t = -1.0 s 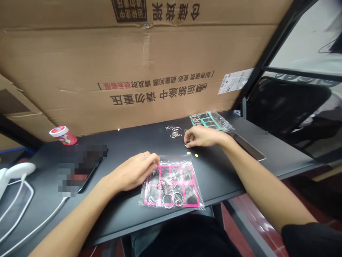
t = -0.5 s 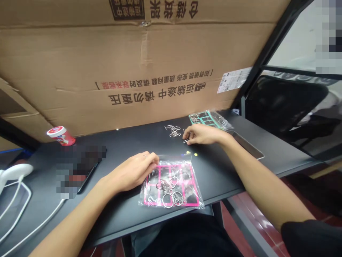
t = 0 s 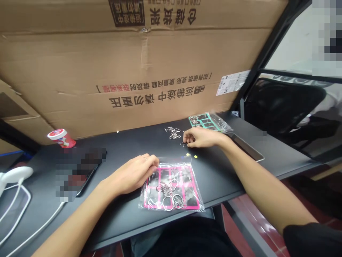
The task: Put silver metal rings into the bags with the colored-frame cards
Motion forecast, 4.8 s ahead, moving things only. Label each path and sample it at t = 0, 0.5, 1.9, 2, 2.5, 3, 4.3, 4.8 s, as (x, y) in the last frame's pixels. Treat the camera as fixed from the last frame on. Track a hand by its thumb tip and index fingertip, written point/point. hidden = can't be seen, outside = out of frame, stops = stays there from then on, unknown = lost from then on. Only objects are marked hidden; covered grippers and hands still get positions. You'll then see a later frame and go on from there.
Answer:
silver metal ring puzzle: (184, 143) (185, 145) (188, 145) (187, 145) (190, 146) (189, 146) hidden hidden
silver metal ring puzzle: hidden hidden (185, 133) (185, 133) (185, 133) (185, 133) (178, 128) (180, 144)
right hand: (190, 147)/(186, 145) (186, 148)/(187, 147) (190, 147)/(185, 143) (191, 149)/(187, 145) (190, 150)/(193, 147) (191, 149)/(195, 148) (179, 129)/(179, 130) (180, 130)/(181, 132)

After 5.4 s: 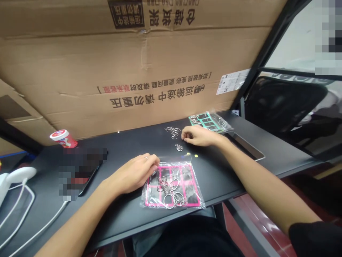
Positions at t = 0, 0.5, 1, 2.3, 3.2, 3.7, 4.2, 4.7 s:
silver metal ring puzzle: (179, 147) (179, 148) (178, 150) (179, 131) (182, 127) (182, 127) (181, 131) (176, 131)
right hand: (187, 141)/(184, 142) (181, 152)/(179, 150) (181, 141)/(177, 143) (181, 132)/(182, 133) (181, 129)/(184, 125) (180, 128)/(178, 124) (179, 132)/(174, 127) (176, 129)/(176, 127)

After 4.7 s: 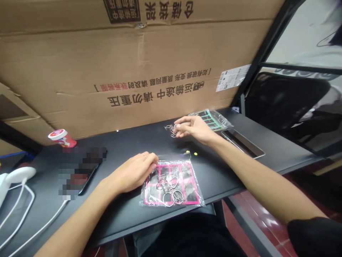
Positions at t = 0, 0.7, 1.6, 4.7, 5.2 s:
clear bag with pink-frame card: (171, 183) (170, 180) (168, 180) (163, 176) (163, 176)
right hand: (175, 127)/(175, 126) (194, 130)/(192, 130) (195, 142)/(196, 141) (184, 123)/(183, 123) (188, 129)/(184, 126)

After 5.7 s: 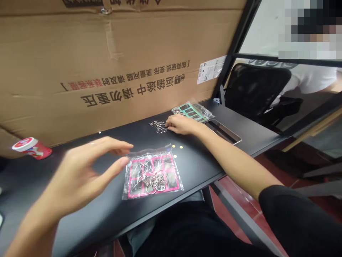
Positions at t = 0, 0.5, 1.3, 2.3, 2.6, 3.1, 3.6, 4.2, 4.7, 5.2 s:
silver metal ring puzzle: (166, 128) (164, 132) (160, 137) hidden hidden hidden hidden hidden hidden hidden
silver metal ring puzzle: hidden hidden hidden (176, 133) (174, 134) (174, 138) (157, 128) hidden hidden hidden
silver metal ring puzzle: hidden hidden hidden (159, 132) (159, 132) (159, 132) (159, 132) (159, 132) (151, 135) (163, 131)
right hand: (171, 128)/(167, 130) (168, 132)/(167, 135) (164, 138)/(160, 140) (169, 127)/(166, 125) (178, 136)/(176, 135) (180, 139)/(176, 138) (158, 132)/(156, 129) (159, 135)/(159, 136) (154, 134)/(154, 136) (164, 133)/(162, 133)

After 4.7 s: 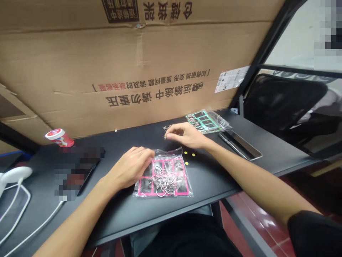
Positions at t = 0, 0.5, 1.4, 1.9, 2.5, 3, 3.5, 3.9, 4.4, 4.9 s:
silver metal ring puzzle: (166, 136) (176, 134) (177, 134) (171, 130) hidden hidden hidden hidden hidden hidden
silver metal ring puzzle: hidden (172, 127) (172, 127) (172, 128) (172, 128) (170, 130) (180, 132) (186, 117) hidden hidden
right hand: (169, 136)/(168, 138) (177, 137)/(175, 136) (179, 136)/(178, 137) (171, 134)/(169, 133) (176, 133)/(173, 134) (172, 134)/(170, 134) (184, 133)/(184, 134) (185, 118)/(185, 119) (179, 125)/(177, 125) (173, 132)/(170, 134)

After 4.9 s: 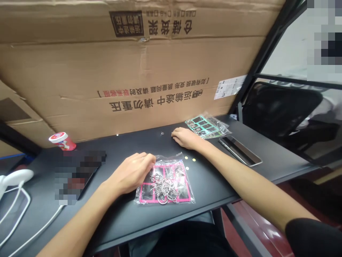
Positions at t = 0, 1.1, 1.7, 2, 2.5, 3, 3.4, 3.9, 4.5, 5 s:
silver metal ring puzzle: (173, 136) (172, 137) (175, 139) (176, 139) (181, 130) hidden hidden hidden hidden hidden
silver metal ring puzzle: (162, 133) (162, 133) (162, 133) (162, 133) (162, 133) (162, 133) (162, 136) (175, 137) (179, 137) (179, 130)
right hand: (174, 138)/(171, 140) (172, 136)/(169, 138) (179, 140)/(173, 139) (179, 139)/(175, 139) (184, 128)/(180, 125) (176, 133)/(175, 130) (169, 142)/(161, 138) (176, 136)/(174, 137) (180, 138)/(179, 137) (180, 126)/(181, 126)

